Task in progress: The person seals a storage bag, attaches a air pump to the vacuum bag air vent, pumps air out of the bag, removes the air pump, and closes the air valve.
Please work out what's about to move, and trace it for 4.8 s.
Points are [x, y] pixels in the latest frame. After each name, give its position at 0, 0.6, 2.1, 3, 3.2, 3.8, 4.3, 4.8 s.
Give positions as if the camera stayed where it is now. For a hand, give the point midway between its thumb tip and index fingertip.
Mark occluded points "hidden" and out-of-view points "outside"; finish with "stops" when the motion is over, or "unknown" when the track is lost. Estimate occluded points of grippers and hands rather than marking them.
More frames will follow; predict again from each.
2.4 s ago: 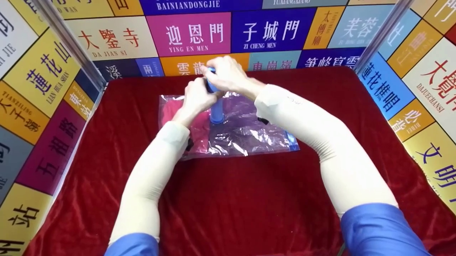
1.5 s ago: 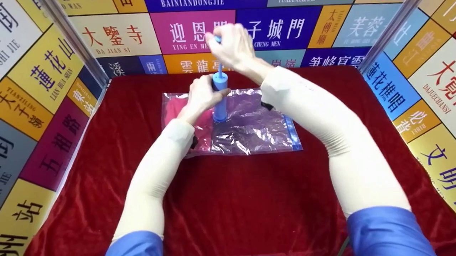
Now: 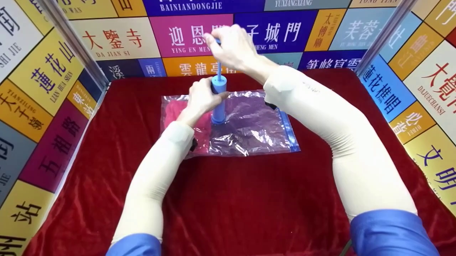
right hand: [216, 40] [215, 61] [216, 22] [216, 7] [216, 14] [216, 39] [216, 64] [217, 69]

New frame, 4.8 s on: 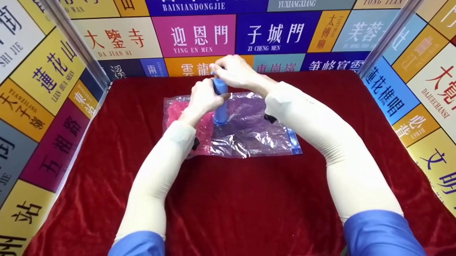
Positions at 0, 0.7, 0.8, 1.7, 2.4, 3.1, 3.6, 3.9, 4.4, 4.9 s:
left hand: [228, 89] [229, 90] [229, 90] [225, 90] [227, 98] [220, 123] stops
right hand: [220, 70] [218, 57] [218, 57] [217, 70] [217, 77] [221, 86] stops

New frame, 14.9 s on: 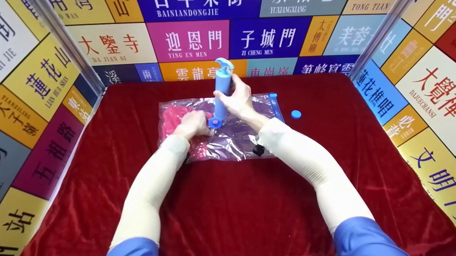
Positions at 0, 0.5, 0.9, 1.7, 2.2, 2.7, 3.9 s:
blue hand air pump: [222, 90] [231, 86] [240, 84] [262, 83] [282, 81] [294, 80] [324, 78]
right hand: [223, 83] [233, 78] [242, 76] [265, 75] [285, 72] [298, 72] [328, 70]

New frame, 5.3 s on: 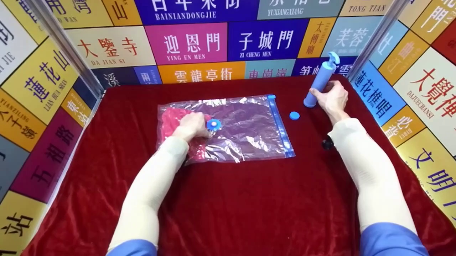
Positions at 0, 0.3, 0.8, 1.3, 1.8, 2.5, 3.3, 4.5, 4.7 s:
small round blue valve cap: [294, 116] [294, 116] [294, 116] [294, 115] [294, 115] [294, 114] [282, 109] [248, 113] [242, 115]
right hand: [323, 84] [320, 93] [304, 103] [298, 112] [297, 114] [297, 113] [284, 107] [250, 111] [245, 112]

